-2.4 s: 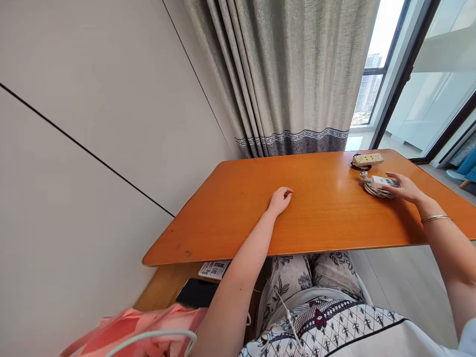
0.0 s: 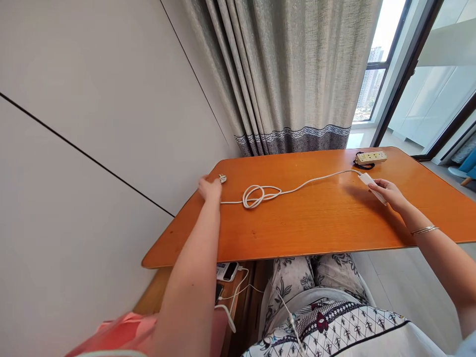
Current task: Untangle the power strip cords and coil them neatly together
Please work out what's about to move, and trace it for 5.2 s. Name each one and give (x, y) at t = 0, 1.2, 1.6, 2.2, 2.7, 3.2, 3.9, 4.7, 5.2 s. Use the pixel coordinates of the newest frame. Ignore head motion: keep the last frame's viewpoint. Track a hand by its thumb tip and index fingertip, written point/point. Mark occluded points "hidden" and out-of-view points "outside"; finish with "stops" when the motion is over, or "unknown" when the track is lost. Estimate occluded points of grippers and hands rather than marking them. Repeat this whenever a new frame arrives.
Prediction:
white power strip with white cord: (373, 187) (402, 186) (397, 186) (399, 180) (409, 180) stops
cream power strip with black cord: (371, 157) (371, 157) (371, 157) (371, 157) (370, 157) (372, 156) (377, 151) (377, 139) (441, 134)
left hand: (226, 173)/(223, 169) (182, 167)/(187, 162) (246, 173)/(246, 164) (245, 187)/(240, 189) (238, 170)/(239, 171) (309, 196)/(308, 198) (254, 196)/(255, 197) (338, 191)/(328, 176) (326, 172)/(336, 179)
right hand: (367, 184)/(367, 184) (395, 186)/(401, 184) (393, 188)/(397, 180) (398, 176)/(395, 173) (365, 162)/(364, 155) (363, 158)/(362, 155) (370, 157)/(379, 146) (364, 148)/(367, 115) (426, 143)/(425, 111)

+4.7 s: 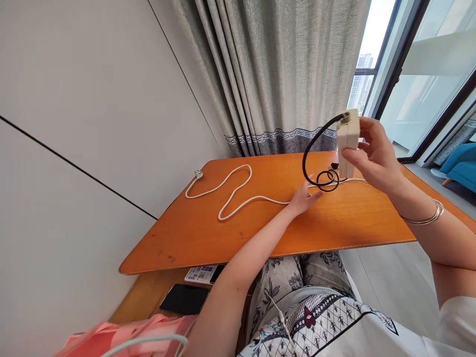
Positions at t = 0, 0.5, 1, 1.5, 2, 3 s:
cream power strip with black cord: (347, 144) (394, 141) (401, 173) (394, 184) (399, 194) (388, 186)
left hand: (324, 192)/(316, 177) (314, 173)/(323, 180) (234, 128)/(234, 130) (263, 178)/(264, 174) (280, 201)/(276, 203) (264, 195)/(267, 199)
right hand: (341, 152)/(345, 121) (392, 148)/(392, 120) (387, 179)/(394, 162) (390, 191)/(389, 176) unknown

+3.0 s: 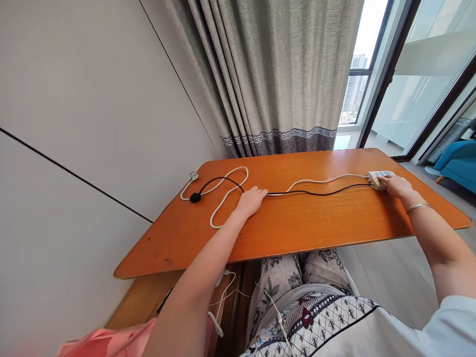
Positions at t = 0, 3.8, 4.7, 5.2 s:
white power strip with white cord: (382, 176) (382, 176) (382, 176) (358, 200)
cream power strip with black cord: (383, 183) (387, 184) (387, 184) (361, 198)
left hand: (262, 196)/(265, 199) (270, 196)/(272, 194) (271, 196)/(272, 188) (259, 172)/(261, 172)

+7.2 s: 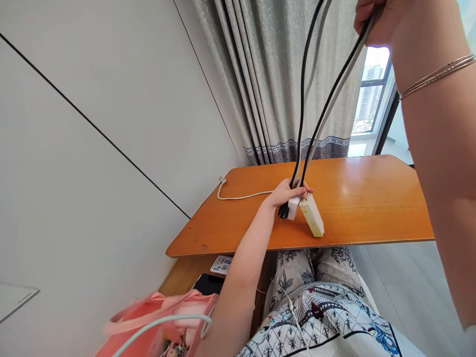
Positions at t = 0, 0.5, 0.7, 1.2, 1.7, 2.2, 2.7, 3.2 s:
white power strip with white cord: (293, 207) (281, 211) (284, 211) (285, 213) (278, 206) (288, 212) (287, 216) (288, 218)
cream power strip with black cord: (312, 215) (305, 220) (309, 220) (314, 222) (295, 212) (308, 205) (303, 205) (299, 202)
left hand: (307, 189)/(304, 191) (300, 192)/(295, 198) (299, 193)/(296, 198) (303, 195)/(297, 199) (267, 164)/(269, 181) (271, 168)/(275, 179) (263, 178)/(267, 186) (263, 187)/(264, 189)

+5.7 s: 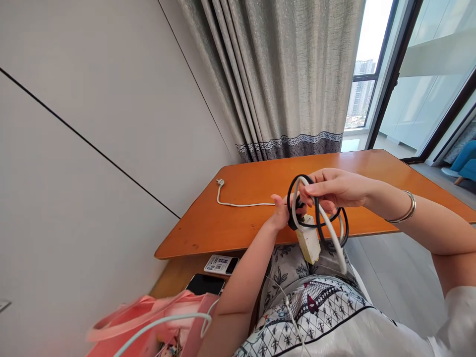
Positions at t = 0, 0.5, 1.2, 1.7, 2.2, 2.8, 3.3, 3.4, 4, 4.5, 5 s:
cream power strip with black cord: (309, 243) (311, 245) (305, 247) (305, 244) (300, 239) (308, 238) (317, 242) (319, 240) (317, 245) (315, 234) (314, 241)
left hand: (270, 183)/(302, 200) (311, 213)/(310, 209) (308, 210)/(299, 211) (301, 207)/(296, 207) (301, 203)/(296, 203) (314, 203)/(314, 199) (320, 208)/(313, 210) (322, 211)/(311, 212) (310, 189)/(309, 198) (317, 211)/(309, 170) (320, 207)/(316, 181)
right hand: (305, 191)/(313, 202) (288, 178)/(298, 174) (301, 188)/(302, 176) (316, 202)/(305, 191) (316, 200)/(305, 186) (312, 189)/(311, 177) (309, 193)/(311, 187) (310, 187)/(311, 187) (311, 192)/(308, 190) (311, 173)/(308, 178) (309, 176)/(305, 179)

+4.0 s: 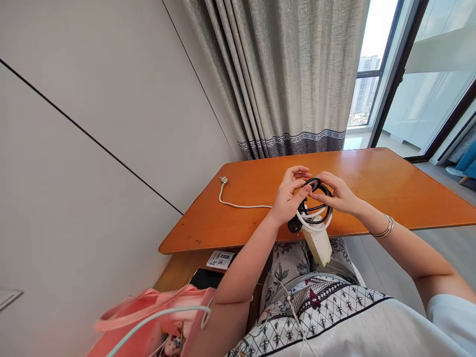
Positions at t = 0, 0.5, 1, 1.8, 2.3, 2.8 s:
white power strip with white cord: hidden (319, 229) (317, 228) (315, 227) (304, 197) (257, 182)
cream power strip with black cord: (318, 243) (316, 232) (316, 239) (318, 226) (316, 201) (268, 186)
left hand: (312, 186)/(311, 196) (319, 209)/(311, 168) (322, 205)/(318, 179) (301, 193)/(307, 166) (320, 210)/(306, 182) (267, 185)/(258, 173)
right hand: (312, 190)/(310, 188) (313, 170)/(309, 175) (311, 173)/(306, 177) (305, 161)/(305, 165) unknown

